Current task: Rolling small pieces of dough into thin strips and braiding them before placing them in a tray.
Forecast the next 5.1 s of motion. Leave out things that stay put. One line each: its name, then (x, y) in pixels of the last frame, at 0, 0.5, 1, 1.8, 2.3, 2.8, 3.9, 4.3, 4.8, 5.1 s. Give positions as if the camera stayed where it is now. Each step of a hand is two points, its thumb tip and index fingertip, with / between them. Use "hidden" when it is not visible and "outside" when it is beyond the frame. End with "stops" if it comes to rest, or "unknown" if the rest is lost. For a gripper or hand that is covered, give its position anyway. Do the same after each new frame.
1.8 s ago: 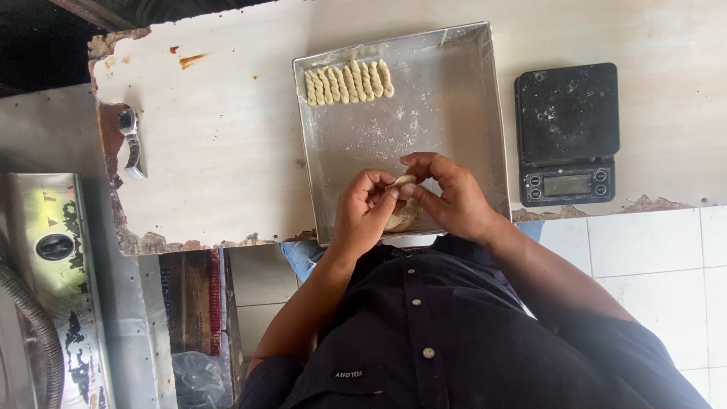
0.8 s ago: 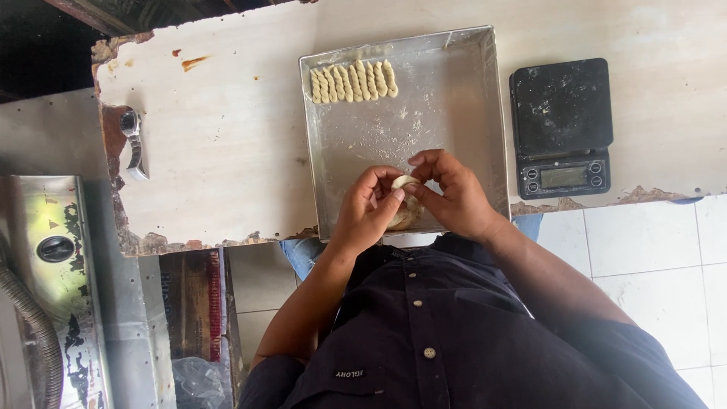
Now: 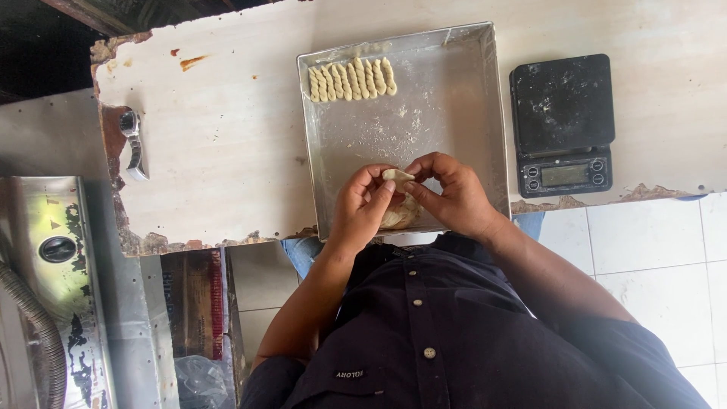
left hand: (396, 181)/(401, 172) (397, 182)/(402, 170) (396, 180)/(393, 177) (402, 185)/(400, 169) (400, 188)/(395, 162) (396, 187)/(389, 162) (399, 186)/(395, 178) (394, 187)/(392, 181) (402, 191)/(398, 181) (393, 185)/(388, 178)
right hand: (405, 188)/(408, 173) (406, 185)/(409, 172) (410, 187)/(414, 159) (409, 187)/(404, 167) (407, 183)/(413, 174) stops

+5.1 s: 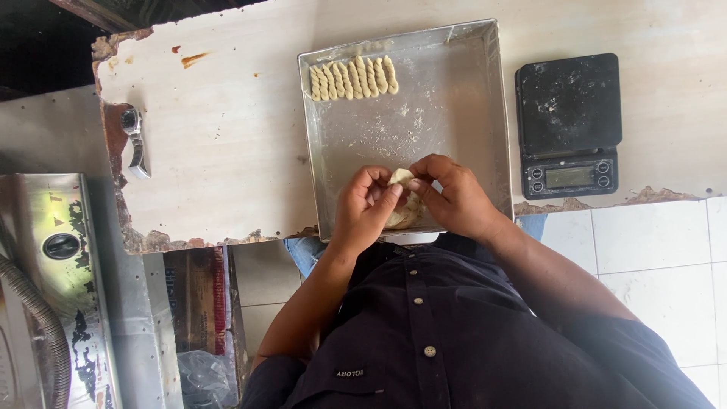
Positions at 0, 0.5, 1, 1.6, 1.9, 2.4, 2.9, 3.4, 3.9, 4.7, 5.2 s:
left hand: (394, 186)/(389, 179) (403, 192)/(398, 177) (405, 189)/(406, 181) (405, 192)/(403, 178) (398, 190)/(398, 177) (396, 186)/(398, 171) (397, 187)/(399, 170) (395, 187)/(396, 177) (393, 186)/(394, 173) (399, 185)/(396, 168) (402, 191)/(403, 177)
right hand: (410, 180)/(410, 179) (411, 180)/(413, 180) (411, 186)/(415, 162) (410, 182)/(415, 183) (408, 186)/(409, 169) (411, 185)/(413, 161) (410, 183)/(412, 170) (407, 179)/(423, 183) (400, 192)/(400, 188) (404, 186)/(415, 182) (404, 188)/(411, 178)

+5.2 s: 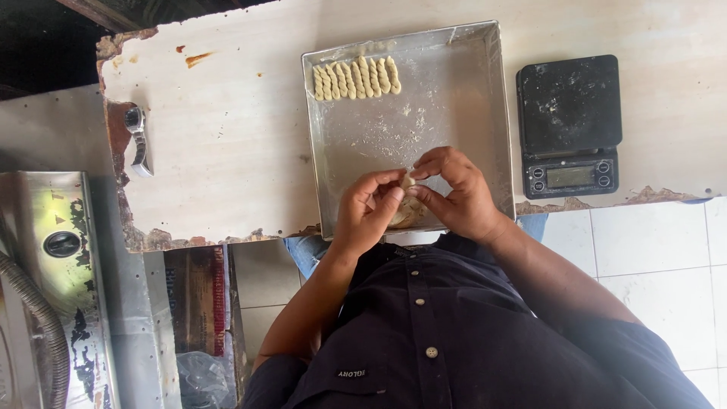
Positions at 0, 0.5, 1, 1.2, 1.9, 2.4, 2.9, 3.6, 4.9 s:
left hand: (406, 189)/(406, 175) (395, 183)/(399, 174) (404, 184)/(409, 178) (401, 179)/(401, 173) (396, 185)/(402, 172) (397, 182)/(401, 172) (402, 188)/(400, 174) (399, 181)/(402, 171) (341, 186)/(407, 166)
right hand: (408, 187)/(414, 176) (407, 190)/(410, 177) (406, 196)/(415, 187) (398, 199)/(408, 183) (407, 185)/(409, 180) (405, 185)/(411, 182) (406, 184)/(411, 182) (407, 182)/(414, 179) (363, 258)/(343, 164)

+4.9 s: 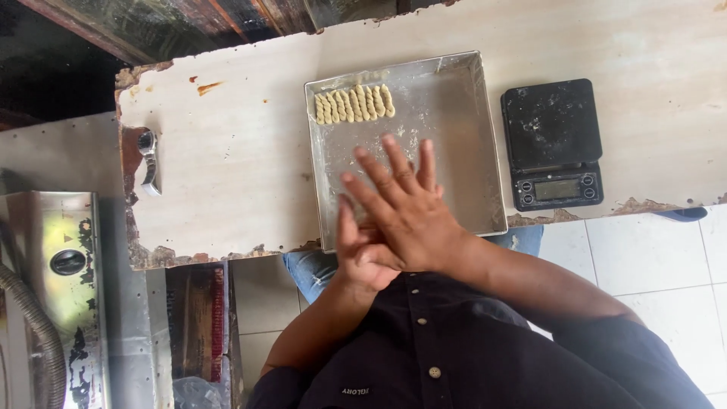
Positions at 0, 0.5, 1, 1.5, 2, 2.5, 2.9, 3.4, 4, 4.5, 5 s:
left hand: (344, 195)/(404, 173) (329, 220)/(389, 170) (331, 214)/(374, 159) (361, 195)/(392, 157) (365, 209)/(400, 160) (364, 230)/(392, 160) (359, 236)/(392, 166) (361, 211)/(421, 168) (360, 195)/(420, 169) (370, 214)/(432, 177) (387, 198)/(436, 175)
right hand: (364, 263)/(345, 174) (380, 277)/(371, 191) (380, 306)/(365, 213) (372, 338)/(351, 245) (384, 313)/(376, 207) (410, 269)/(410, 164) (414, 283)/(411, 180) (398, 289)/(394, 187) (369, 350)/(341, 262) (355, 332)/(333, 247) (382, 255)/(377, 168)

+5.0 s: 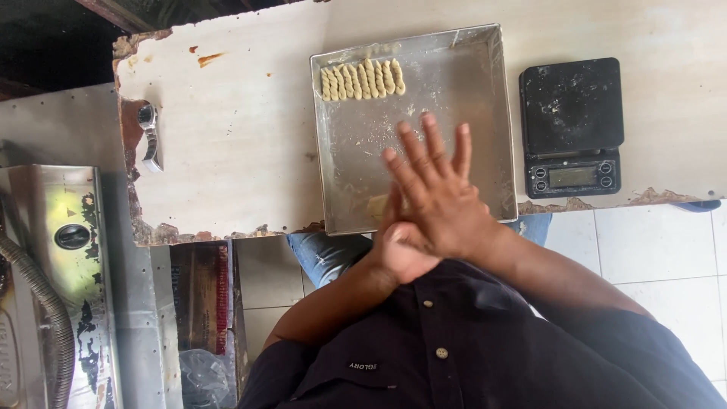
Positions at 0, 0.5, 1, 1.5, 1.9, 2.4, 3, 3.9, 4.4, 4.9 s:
left hand: (396, 182)/(448, 158) (368, 177)/(432, 158) (369, 169)/(437, 149) (368, 257)/(365, 176) (366, 170)/(433, 150) (362, 169)/(432, 151) (383, 170)/(444, 146) (395, 172)/(446, 150) (365, 167)/(429, 153) (373, 165)/(440, 150)
right hand: (389, 241)/(387, 150) (396, 262)/(395, 185) (377, 317)/(359, 245) (379, 286)/(365, 208) (382, 265)/(369, 176) (388, 264)/(376, 190) (376, 281)/(361, 195) (386, 241)/(383, 151) (390, 263)/(386, 175) (380, 292)/(363, 212)

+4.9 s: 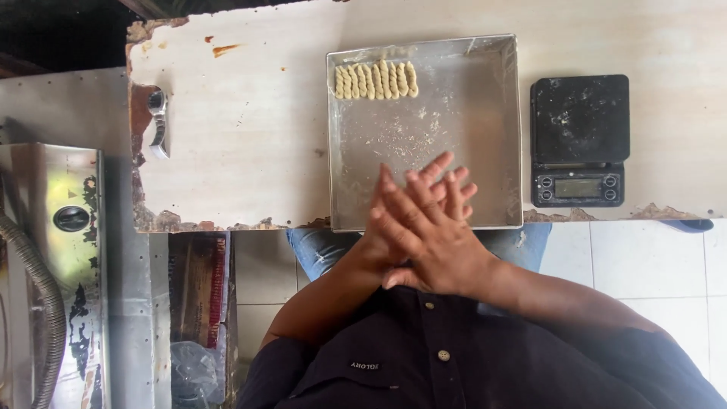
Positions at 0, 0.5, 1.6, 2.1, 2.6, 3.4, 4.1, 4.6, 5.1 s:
left hand: (382, 164)/(449, 152) (392, 167)/(459, 173) (378, 164)/(435, 156) (392, 170)/(468, 164) (399, 197)/(452, 170) (397, 169)/(445, 143) (392, 167)/(461, 167) (397, 180)/(432, 139) (388, 168)/(451, 160)
right hand: (384, 289)/(371, 209) (416, 258)/(416, 156) (386, 270)/(380, 190) (367, 306)/(348, 225) (376, 258)/(373, 165) (385, 240)/(386, 148) (400, 278)/(393, 175) (389, 241)/(388, 146) (398, 261)/(400, 171)

